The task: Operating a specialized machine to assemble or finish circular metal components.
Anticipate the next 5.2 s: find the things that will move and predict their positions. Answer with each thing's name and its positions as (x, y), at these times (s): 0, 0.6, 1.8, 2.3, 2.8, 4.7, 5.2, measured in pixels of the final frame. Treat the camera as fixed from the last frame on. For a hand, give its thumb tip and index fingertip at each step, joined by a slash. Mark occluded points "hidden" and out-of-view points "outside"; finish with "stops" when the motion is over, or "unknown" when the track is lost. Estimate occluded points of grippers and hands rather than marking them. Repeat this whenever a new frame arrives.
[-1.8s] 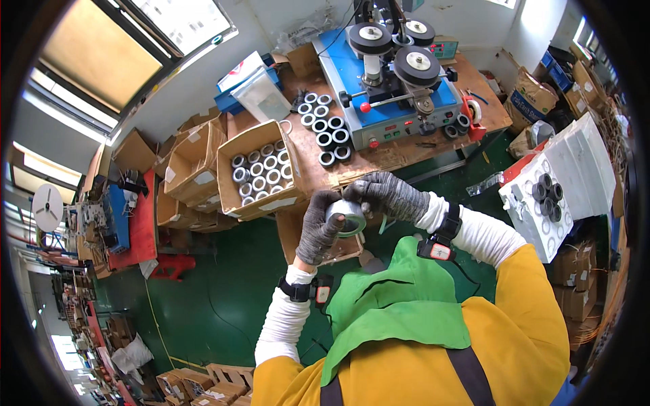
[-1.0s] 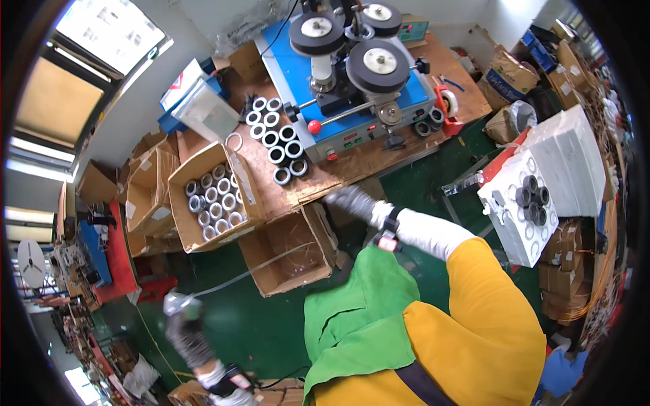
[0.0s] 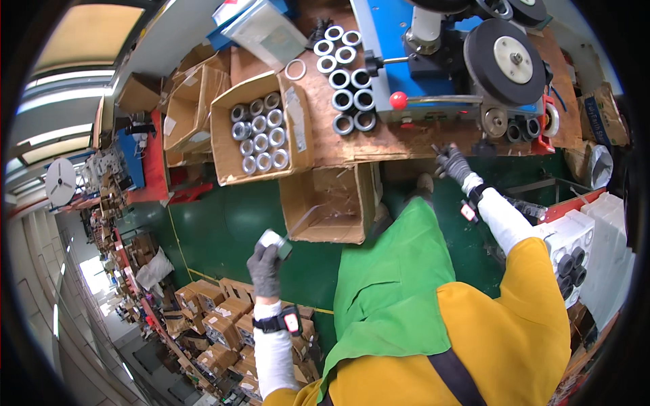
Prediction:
film-wrapped metal ring: (274, 244) (284, 243) (334, 225) (384, 187) (391, 197) (424, 185) (444, 204)
small black snips: (438, 153) (281, 287) (455, 146) (471, 144) stops
clear plastic film strip: (310, 214) (319, 229) hidden hidden hidden hidden hidden
left hand: (275, 243)/(274, 233) (283, 246)/(284, 238) (332, 225)/(331, 218) (386, 201)/(388, 191) (394, 194)/(388, 191) (424, 194)/(425, 188) (444, 215)/(443, 202)
right hand: (444, 158)/(446, 158) (305, 244)/(304, 257) (446, 149)/(449, 146) (539, 155)/(542, 149) (541, 144)/(546, 142) (522, 185)/(517, 187) (464, 226)/(473, 212)

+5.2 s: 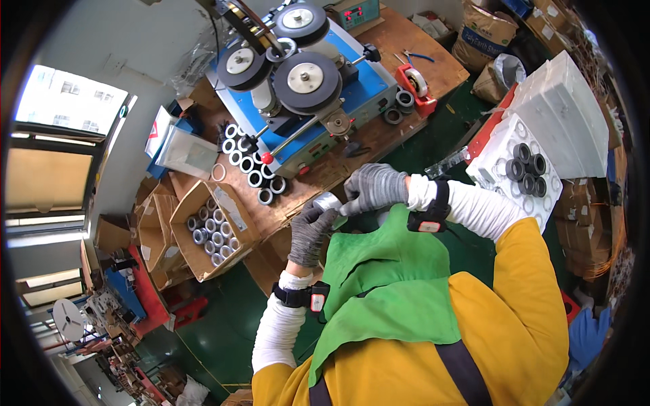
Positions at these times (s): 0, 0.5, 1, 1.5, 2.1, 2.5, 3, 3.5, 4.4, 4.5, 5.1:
film-wrapped metal ring: (328, 205) (325, 215) (357, 200) (364, 187) (365, 169) (341, 174) (312, 211) (322, 197) (335, 192) (345, 184) (356, 184)
left hand: (333, 212)/(333, 206) (318, 216)/(324, 205) (354, 204)/(347, 196) (347, 194)/(347, 181) (363, 195)/(352, 177) (349, 181)/(341, 170) (320, 214)/(312, 208) (330, 200)/(322, 194) (341, 199)/(333, 191) (346, 195)/(337, 184) (362, 198)/(353, 179)
right hand: (351, 209)/(357, 196) (355, 203)/(344, 181) (349, 196)/(337, 174) (359, 189)/(353, 176) (367, 172)/(369, 161) (375, 164)/(368, 164) (424, 106)/(426, 100) (430, 117)/(438, 112) (424, 142)/(423, 141) (420, 137)/(416, 135) (381, 183)/(378, 174)

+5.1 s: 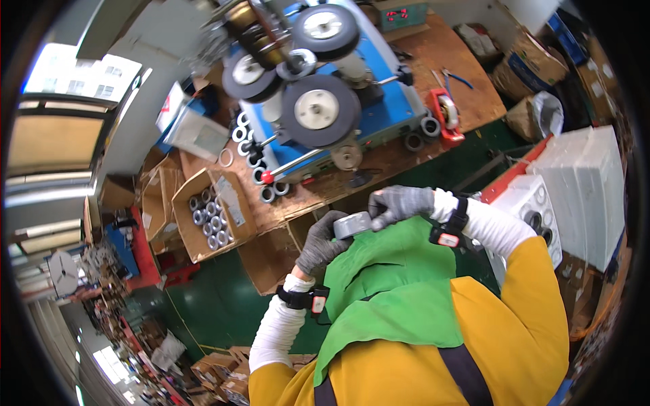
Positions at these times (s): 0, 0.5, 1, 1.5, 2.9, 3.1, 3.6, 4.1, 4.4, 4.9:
film-wrapped metal ring: (351, 224) (258, 230) (212, 222) hidden hidden hidden hidden hidden hidden hidden
left hand: (353, 241)/(350, 218) (262, 235)/(265, 230) (223, 228)/(220, 223) (387, 94)/(392, 87) (491, 216)/(492, 214) (492, 231)/(493, 229) (456, 231)/(456, 228) (361, 214)/(360, 211) (387, 213)/(387, 207) (377, 229)/(377, 222)
right hand: (376, 231)/(377, 215) (412, 196)/(414, 201) (429, 212)/(429, 212) (419, 240)/(418, 246) (401, 328)/(401, 327) (413, 321)/(413, 319) (427, 327)/(423, 325) (442, 322)/(437, 324) (477, 304)/(473, 307) (477, 293)/(474, 297)

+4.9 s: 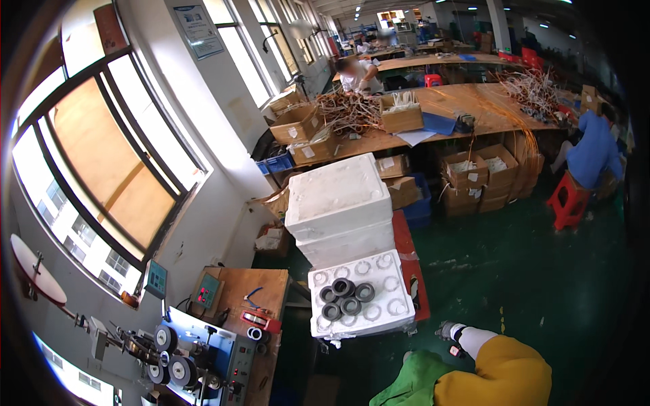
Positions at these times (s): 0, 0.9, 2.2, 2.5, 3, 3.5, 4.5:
left hand: (316, 401)/(313, 398) outside outside outside outside outside outside
right hand: (435, 333)/(439, 336) (390, 373)/(396, 374) (359, 338)/(361, 337) (344, 335)/(345, 332) (335, 333)/(336, 332) (340, 323)/(345, 322) (338, 327)/(341, 328)

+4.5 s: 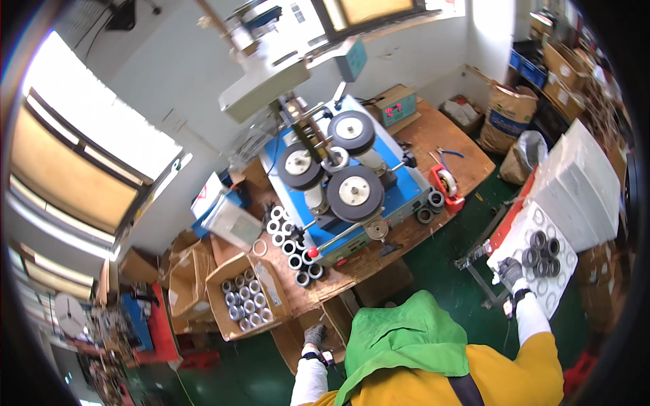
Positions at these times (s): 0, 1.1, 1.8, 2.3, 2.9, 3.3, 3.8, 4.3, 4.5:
left hand: (323, 324)/(325, 324) outside outside (416, 404)/(419, 401) (420, 403)/(422, 400) outside outside stops
right hand: (500, 265)/(500, 268) (375, 302)/(375, 301) (389, 294)/(387, 292) (383, 282)/(383, 280) (386, 274)/(386, 273) (379, 285)/(378, 283) (379, 294)/(378, 292) (383, 300)/(385, 298) (381, 306)/(383, 304)

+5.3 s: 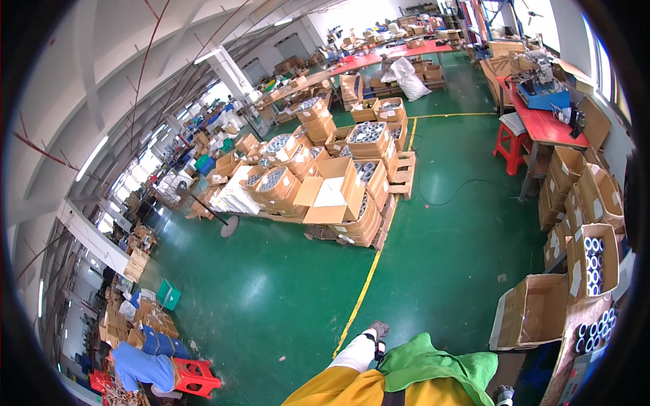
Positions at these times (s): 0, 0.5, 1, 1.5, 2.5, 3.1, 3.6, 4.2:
left hand: (388, 327)/(387, 329) (392, 335)/(391, 337) (405, 337)/(404, 338) (397, 339)/(397, 342) (386, 332)/(385, 333) (405, 322)/(404, 324) (486, 344)/(485, 344) (513, 339)/(510, 338)
right hand: (502, 385)/(500, 389) (509, 382)/(509, 383) (513, 378)/(512, 382) (516, 372)/(518, 370) (499, 378)/(501, 379) outside outside outside

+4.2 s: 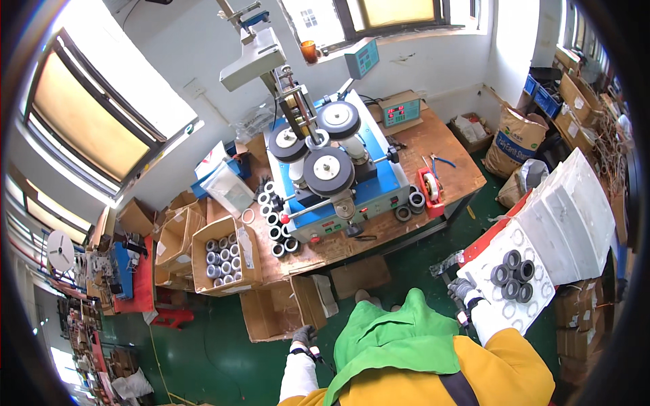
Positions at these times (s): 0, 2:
left hand: (310, 325)/(312, 326) (305, 285)/(306, 286)
right hand: (447, 286)/(449, 287) (485, 259)/(490, 255)

